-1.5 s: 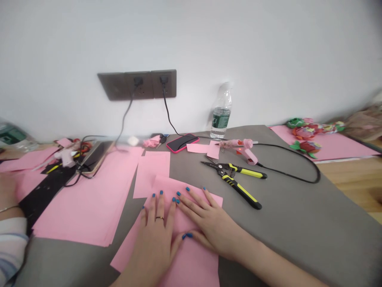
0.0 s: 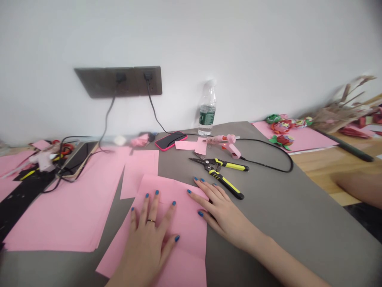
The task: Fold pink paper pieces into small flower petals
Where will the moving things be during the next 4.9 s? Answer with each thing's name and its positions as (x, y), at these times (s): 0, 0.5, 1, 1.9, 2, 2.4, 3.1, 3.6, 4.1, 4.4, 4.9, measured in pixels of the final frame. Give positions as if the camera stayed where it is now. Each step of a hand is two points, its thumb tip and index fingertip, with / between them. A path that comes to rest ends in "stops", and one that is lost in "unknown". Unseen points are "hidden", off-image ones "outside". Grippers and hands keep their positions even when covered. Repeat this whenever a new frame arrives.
left hand: (169, 228)/(176, 203) (167, 226)/(175, 204) (169, 229)/(178, 205) (172, 231)/(170, 202) (173, 230)/(170, 201) (167, 228)/(163, 200) (171, 231)/(174, 205) (171, 230)/(174, 205) (172, 227)/(180, 205) stops
right hand: (204, 208)/(189, 194) (207, 211)/(189, 196) (205, 212)/(188, 196) (195, 228)/(176, 209) (195, 229)/(176, 209) (194, 229)/(175, 209) (194, 229)/(175, 209) (195, 223)/(189, 193) (217, 235)/(198, 213) (213, 234)/(196, 213) (204, 223)/(198, 195)

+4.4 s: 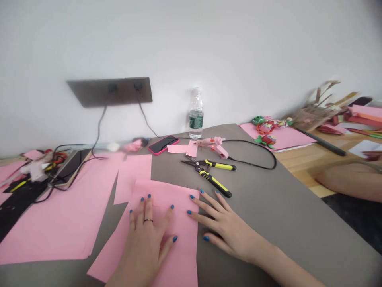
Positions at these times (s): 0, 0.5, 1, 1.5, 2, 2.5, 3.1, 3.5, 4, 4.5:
creased pink paper sheet: (156, 237) (156, 235) (154, 232) (156, 232) (155, 233) (155, 233) (157, 230) (168, 231) (168, 235) (168, 234)
left hand: (167, 230)/(171, 208) (166, 228)/(171, 208) (164, 231)/(172, 208) (148, 227)/(154, 204) (141, 184)/(143, 174) (142, 192)/(150, 183) (146, 190)/(143, 186) (141, 203)/(140, 197) (129, 213)/(143, 207) (130, 222)/(139, 209)
right hand: (204, 233)/(188, 213) (196, 223)/(190, 196) (173, 222)/(170, 192) (174, 225)/(170, 191) (176, 225)/(167, 196) (176, 225)/(165, 200) (179, 225)/(165, 201) (183, 213)/(166, 202) (181, 221)/(164, 207) (181, 221)/(165, 206)

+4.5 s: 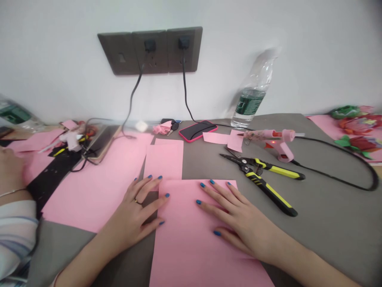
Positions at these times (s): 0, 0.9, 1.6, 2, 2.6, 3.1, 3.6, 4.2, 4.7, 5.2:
left hand: (157, 211)/(167, 199) (180, 236)/(185, 213) (201, 237)/(205, 210) (203, 235)/(206, 208) (208, 241)/(205, 209) (207, 253)/(204, 211) (213, 257)/(204, 210) (195, 235)/(195, 206) (186, 201)/(194, 187) (170, 200)/(174, 186)
right hand: (215, 224)/(198, 203) (215, 224)/(198, 202) (247, 210)/(232, 191) (256, 222)/(242, 213) (234, 228)/(217, 212) (183, 234)/(162, 207) (177, 215)/(162, 184) (226, 207)/(226, 176) (241, 222)/(224, 206) (243, 212)/(228, 205)

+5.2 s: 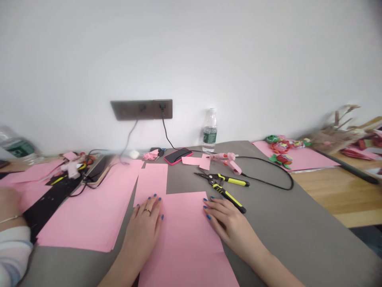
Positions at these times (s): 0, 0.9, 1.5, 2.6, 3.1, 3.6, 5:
creased pink paper sheet: (181, 242) (182, 241) (165, 223) (183, 225) (175, 181) (166, 177) (164, 179)
left hand: (158, 213)/(162, 201) (162, 198)/(154, 204) (150, 181)/(137, 185) (152, 188)/(150, 201) (153, 150)/(150, 159) (143, 160)/(149, 143) (144, 153)/(145, 147)
right hand: (210, 214)/(201, 211) (176, 193)/(173, 198) (204, 171)/(200, 171) (207, 179)/(203, 189) (194, 155)/(191, 154) (188, 153)/(189, 146) (184, 152)/(181, 153)

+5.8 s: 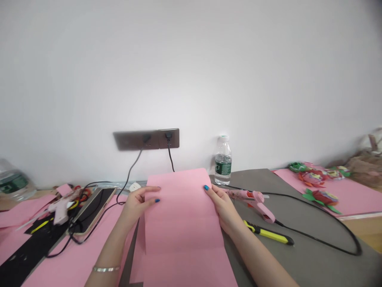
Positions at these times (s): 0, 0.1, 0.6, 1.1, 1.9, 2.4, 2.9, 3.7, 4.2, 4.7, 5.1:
creased pink paper sheet: (182, 227) (184, 227) (192, 235) (192, 252) (196, 273) (181, 267) (182, 271) (174, 268) (200, 261) (220, 251) (209, 242)
left hand: (159, 198)/(159, 190) (160, 197)/(159, 189) (159, 194)/(160, 194) (164, 204)/(161, 210) (177, 234)/(171, 241) (167, 220)/(151, 225) (172, 241)/(166, 246) (182, 225)/(163, 230) (175, 219)/(160, 224) (156, 203)/(156, 214) (171, 206)/(171, 194)
right hand: (204, 186)/(202, 191) (206, 186)/(205, 192) (212, 184)/(220, 197) (211, 211)/(208, 209) (194, 237)/(192, 244) (199, 227)/(200, 232) (203, 223)/(204, 228) (201, 209)/(202, 214) (204, 203)/(213, 216) (234, 190)/(243, 205) (225, 187)/(226, 197)

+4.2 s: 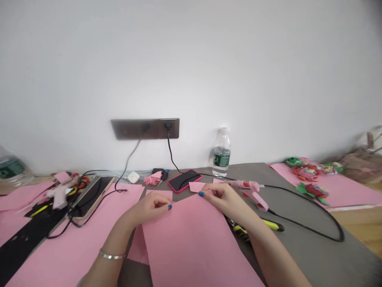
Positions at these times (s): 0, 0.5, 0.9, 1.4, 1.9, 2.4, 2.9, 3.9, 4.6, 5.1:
creased pink paper sheet: (194, 243) (214, 235) (204, 227) (177, 198) (178, 198) (182, 197) (193, 203) (180, 254) (179, 253) (173, 254)
left hand: (172, 206)/(157, 210) (154, 191)/(154, 202) (168, 194)/(169, 183) (157, 178)/(159, 173) (158, 185)/(159, 179) (159, 184)/(158, 176) (156, 185)/(157, 188) (173, 210)/(171, 216) (170, 225)/(161, 230) (176, 216)/(158, 218)
right hand: (201, 192)/(208, 204) (231, 180)/(239, 194) (222, 176)/(223, 186) (203, 179)/(201, 179) (202, 182)/(208, 165) (205, 182)/(218, 160) (219, 185)/(216, 181) (187, 219)/(190, 233) (194, 204)/(198, 213) (191, 204)/(193, 212)

